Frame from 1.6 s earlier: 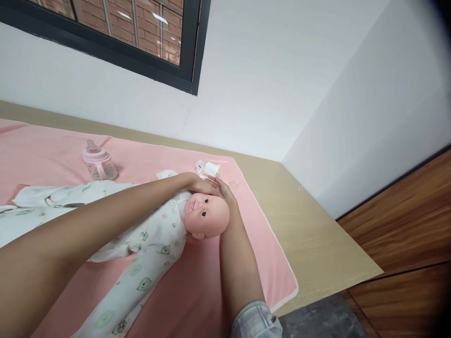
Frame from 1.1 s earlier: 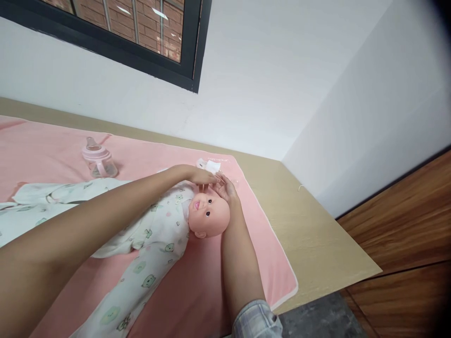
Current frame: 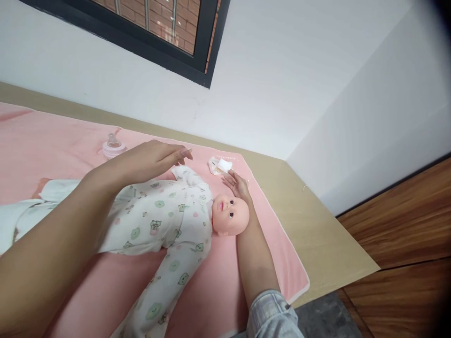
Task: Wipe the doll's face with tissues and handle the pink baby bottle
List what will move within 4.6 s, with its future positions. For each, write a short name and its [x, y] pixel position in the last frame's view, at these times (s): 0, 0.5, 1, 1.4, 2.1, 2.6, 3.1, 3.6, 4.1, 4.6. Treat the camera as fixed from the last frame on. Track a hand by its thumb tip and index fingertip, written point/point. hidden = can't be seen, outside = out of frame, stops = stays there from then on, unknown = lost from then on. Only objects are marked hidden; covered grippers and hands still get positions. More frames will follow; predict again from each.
white tissue: [225, 165] [232, 172] [214, 177] [203, 183] [207, 178] [202, 164] [211, 206] [213, 210] [212, 206] [215, 200]
left hand: [188, 152]/[190, 161] [195, 157]/[192, 164] [200, 172]/[206, 157] [199, 183]/[204, 180] [207, 179]/[211, 174] [206, 164]/[206, 162] [213, 204]/[203, 200] [213, 208]/[207, 209] [212, 204]/[207, 207] [215, 200]/[218, 201]
right hand: [234, 173]/[230, 172] [243, 167]/[243, 167] [221, 171]/[222, 165] [216, 172]/[213, 170] [211, 171]/[207, 170] [217, 169]/[210, 168] [227, 181]/[227, 179] [231, 180]/[232, 179] stops

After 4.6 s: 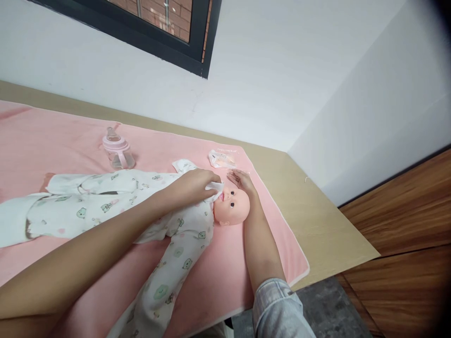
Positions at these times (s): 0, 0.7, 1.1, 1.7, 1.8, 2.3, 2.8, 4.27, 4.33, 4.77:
white tissue: [215, 191] [220, 195] [219, 190] [217, 198] [217, 198] [214, 194] [215, 189] [210, 173] [208, 167] [199, 163]
left hand: [215, 190]/[219, 191] [220, 194]/[224, 192] [217, 190]/[219, 190] [214, 199]/[211, 202] [214, 199]/[211, 202] [211, 194]/[212, 197] [215, 189]/[219, 191] [213, 176]/[217, 177] [210, 172]/[213, 172] [200, 164]/[201, 163]
right hand: [233, 171]/[233, 171] [234, 172]/[234, 170] [233, 172]/[234, 170] [233, 172]/[233, 171] [233, 172]/[233, 171] [233, 172]/[233, 171] [233, 172]/[233, 171] [236, 166]/[235, 165] [238, 162]/[236, 162] [209, 168]/[208, 172]

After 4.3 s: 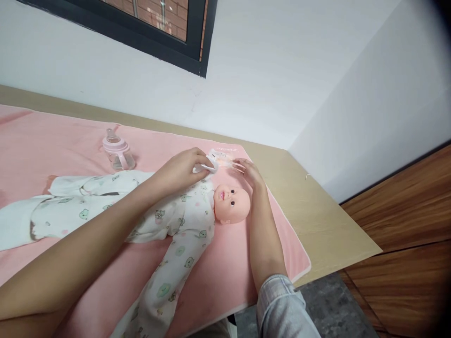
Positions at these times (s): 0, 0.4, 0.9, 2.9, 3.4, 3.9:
white tissue: [208, 166] [198, 162] [232, 167] [224, 157] stops
pink baby bottle: [118, 152] [118, 152] [118, 152] [114, 151] [139, 150] [184, 148]
clear bottle cap: hidden hidden hidden [246, 172] [246, 172] [240, 131]
left hand: [210, 171]/[213, 171] [200, 163]/[201, 162] [157, 132]/[158, 126] [125, 158]/[118, 145] unknown
right hand: [238, 160]/[236, 161] [208, 167]/[207, 171] [238, 165]/[232, 163] [243, 176]/[253, 167] [245, 170]/[255, 165] [233, 140]/[248, 117]

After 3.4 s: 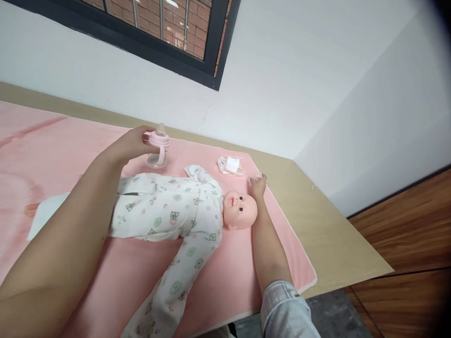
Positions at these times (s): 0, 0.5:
pink baby bottle: [164, 156] [208, 158]
clear bottle cap: [252, 179] [252, 143]
right hand: [252, 178]/[262, 173] [246, 151]/[260, 130]

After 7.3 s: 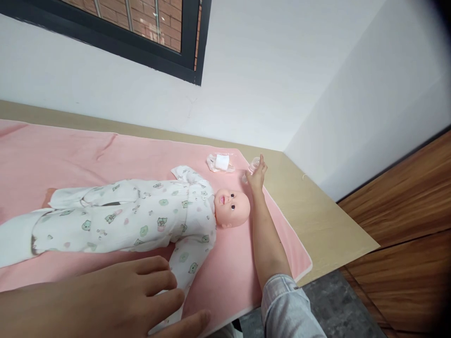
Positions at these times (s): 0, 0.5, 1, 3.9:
pink baby bottle: [252, 169] [251, 170] [252, 160] [114, 163]
clear bottle cap: [256, 161] [256, 162] [258, 153] [246, 179]
right hand: [248, 172]/[261, 156] [248, 171]/[261, 156] [248, 159]/[265, 145] [249, 173]/[253, 171]

